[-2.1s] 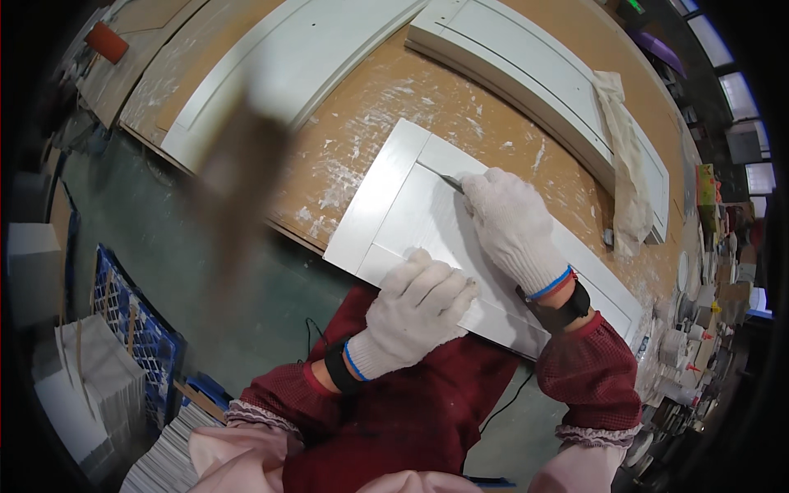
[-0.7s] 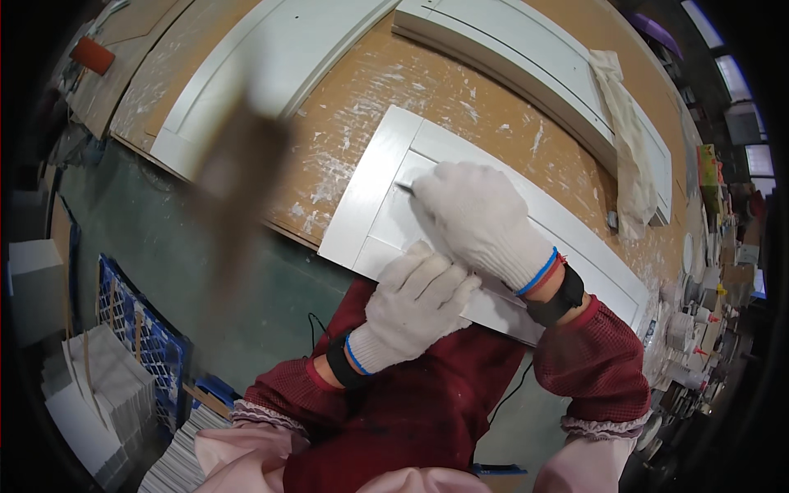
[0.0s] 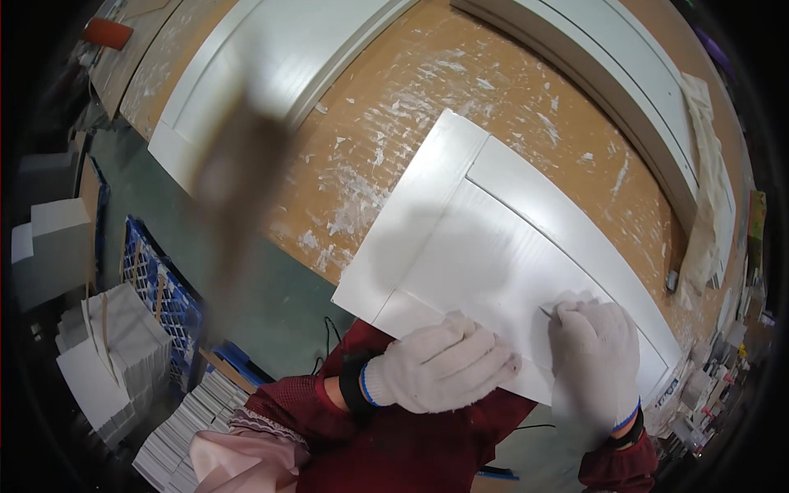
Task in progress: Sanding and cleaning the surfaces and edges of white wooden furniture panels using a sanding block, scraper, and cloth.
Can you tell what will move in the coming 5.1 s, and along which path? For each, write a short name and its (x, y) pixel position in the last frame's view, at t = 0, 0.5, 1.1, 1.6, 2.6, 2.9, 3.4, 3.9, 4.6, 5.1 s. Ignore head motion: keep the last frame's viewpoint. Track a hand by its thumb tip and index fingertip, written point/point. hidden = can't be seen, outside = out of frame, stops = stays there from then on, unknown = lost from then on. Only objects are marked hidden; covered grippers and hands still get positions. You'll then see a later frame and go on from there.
white wooden panel with two holes: (505, 277) (506, 278) (588, 342) (588, 336) (585, 336) (580, 338) (555, 344) (557, 340) (525, 349) (554, 344)
thin metal scraper blade: (547, 312) (501, 270) (631, 389) (659, 361) (591, 299) (622, 366) (607, 363) (560, 365) (605, 421) (607, 403)
left hand: (491, 360)/(499, 356) (494, 366)/(496, 367) (469, 372)/(501, 358) (497, 379)/(544, 351) (507, 369)/(555, 355) (491, 373)/(534, 358) (482, 374)/(509, 366) (485, 382)/(510, 366) (439, 393)/(474, 375) (476, 392)/(490, 393)
right hand: (560, 332)/(561, 315) (532, 303)/(519, 271) (617, 404)/(626, 391) (655, 367)/(649, 375) (604, 337)/(603, 330) (616, 385)/(624, 370) (614, 376)/(624, 363) (584, 381)/(583, 363) (607, 431)/(611, 416) (572, 396)/(574, 383)

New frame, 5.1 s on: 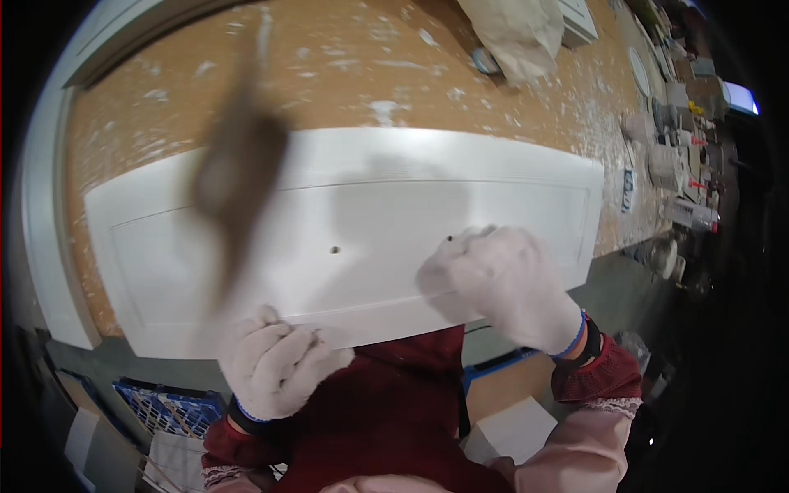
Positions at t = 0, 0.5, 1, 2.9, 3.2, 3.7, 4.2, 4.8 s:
white wooden panel with two holes: (382, 243) (345, 238) (336, 239) (407, 213) (404, 212) (397, 209) (371, 206) (398, 209)
thin metal scraper blade: (541, 253) (525, 234) hidden (405, 63) stops
blue sanding block: (485, 60) (485, 60) (485, 60) (485, 60) (490, 60) (497, 59) (503, 59) (509, 87)
cream cloth: (518, 31) (518, 31) (518, 31) (518, 31) (518, 31) (518, 31) (518, 31) outside
left hand: (329, 345)/(318, 347) (345, 397)/(329, 376) (345, 370)/(329, 362) (374, 310)/(382, 265) (381, 309)/(386, 264) (390, 309)/(396, 262) (398, 306)/(399, 257) (382, 303)/(385, 253)
right hand: (470, 278)/(457, 263) (532, 258)/(525, 235) (540, 229)/(528, 202) (591, 144)/(596, 133) (481, 55)/outside (503, 82)/(487, 52) (516, 75)/(499, 41) (516, 91)/(504, 58)

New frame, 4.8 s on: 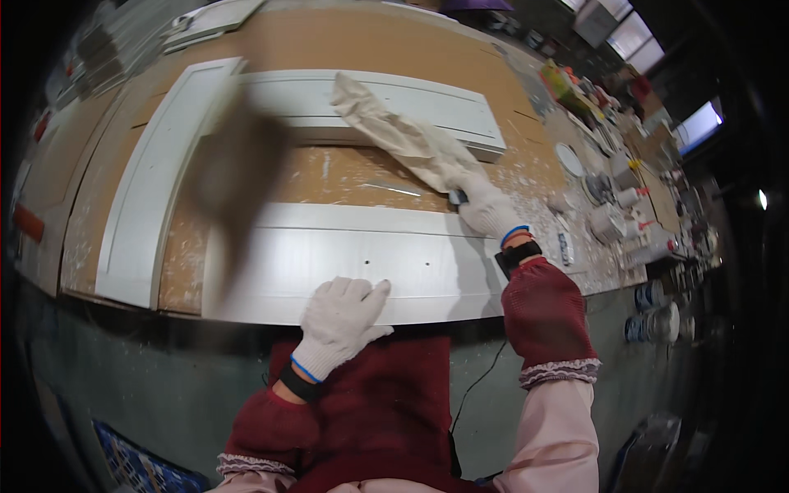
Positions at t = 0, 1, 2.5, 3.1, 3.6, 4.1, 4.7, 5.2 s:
white wooden panel with two holes: (392, 263) (398, 264) (394, 287) stops
blue sanding block: (456, 197) (570, 225) (590, 216) (581, 254) (561, 233) (541, 234) stops
cream cloth: (404, 138) (456, 171) stops
left hand: (382, 330)/(384, 287) (377, 334)/(382, 290) (361, 342)/(359, 313) (345, 325)/(356, 298) stops
right hand: (462, 199)/(454, 181) (571, 223)/(568, 209) (594, 214)/(594, 210) (582, 254)/(586, 243) (558, 233)/(560, 220) (540, 233)/(540, 219) stops

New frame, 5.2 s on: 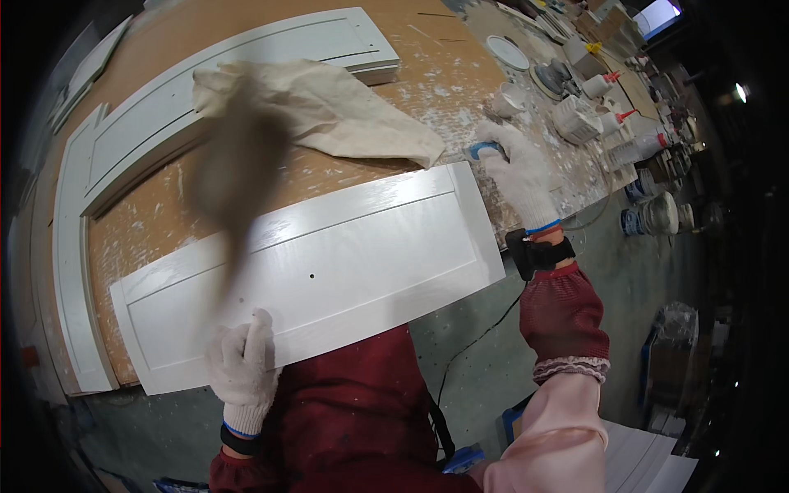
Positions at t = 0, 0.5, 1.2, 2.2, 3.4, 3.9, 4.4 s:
blue sanding block: (482, 150) (485, 150) (479, 155) (472, 183) stops
right hand: (482, 151)/(480, 133) (483, 149)/(483, 134) (478, 153)/(477, 136) (476, 185)/(476, 162) (478, 184)/(482, 171) (471, 184)/(477, 170) (470, 185)/(476, 175)

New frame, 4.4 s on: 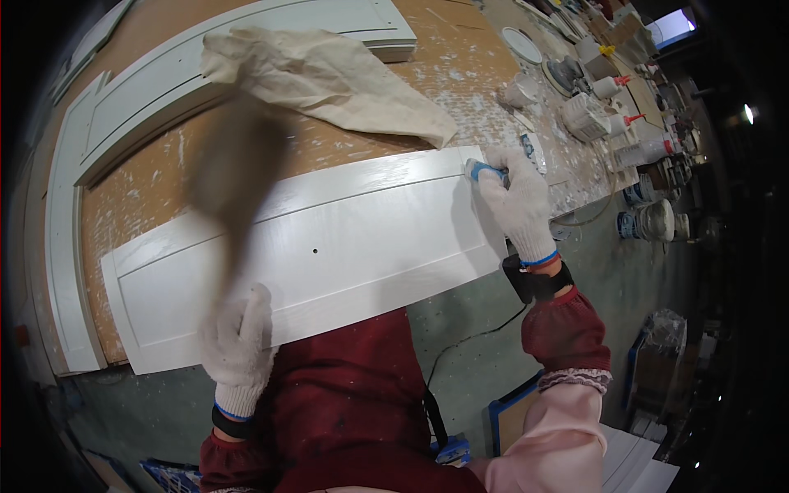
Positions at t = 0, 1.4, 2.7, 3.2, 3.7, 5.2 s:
blue sanding block: (482, 171) (497, 146) (508, 148) (519, 164) (541, 228) (505, 249)
right hand: (481, 171)/(488, 161) (502, 144)/(504, 131) (512, 144)/(505, 135) (523, 166)/(519, 156) (548, 234)/(548, 219) (506, 252)/(514, 230)

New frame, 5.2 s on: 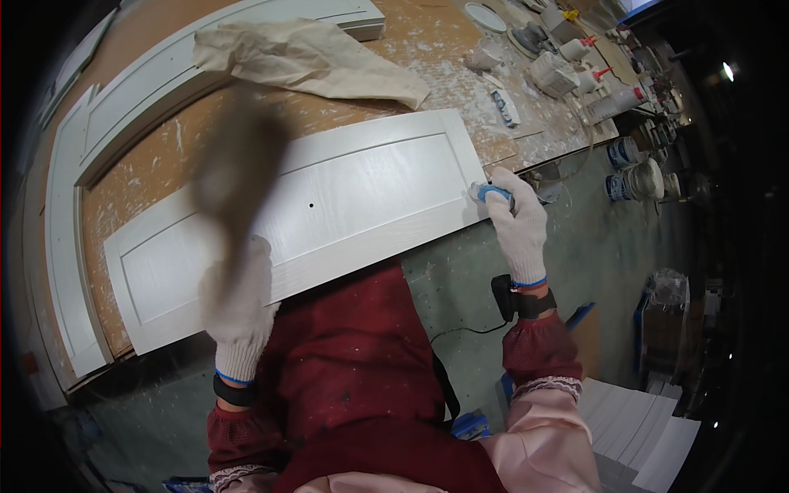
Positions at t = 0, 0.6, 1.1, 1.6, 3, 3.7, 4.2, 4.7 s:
white wooden panel with two holes: (293, 214) (294, 214) (279, 219) (249, 203) stops
blue sanding block: (489, 194) (487, 190) (484, 193) (283, 236) (158, 288) (160, 287) (180, 327) (173, 316)
left hand: (261, 293)/(256, 238) (259, 291)/(255, 239) (262, 291)/(253, 246) (290, 239)/(283, 227) (325, 280)/(301, 224) (310, 272)/(303, 233) (310, 278)/(304, 239) (306, 280)/(302, 243)
right hand: (490, 196)/(494, 175) (486, 194)/(488, 172) (485, 191)/(485, 173) (294, 260)/(272, 214) (160, 304)/(149, 265) (162, 303)/(152, 264) (187, 342)/(169, 308) (184, 330)/(161, 302)

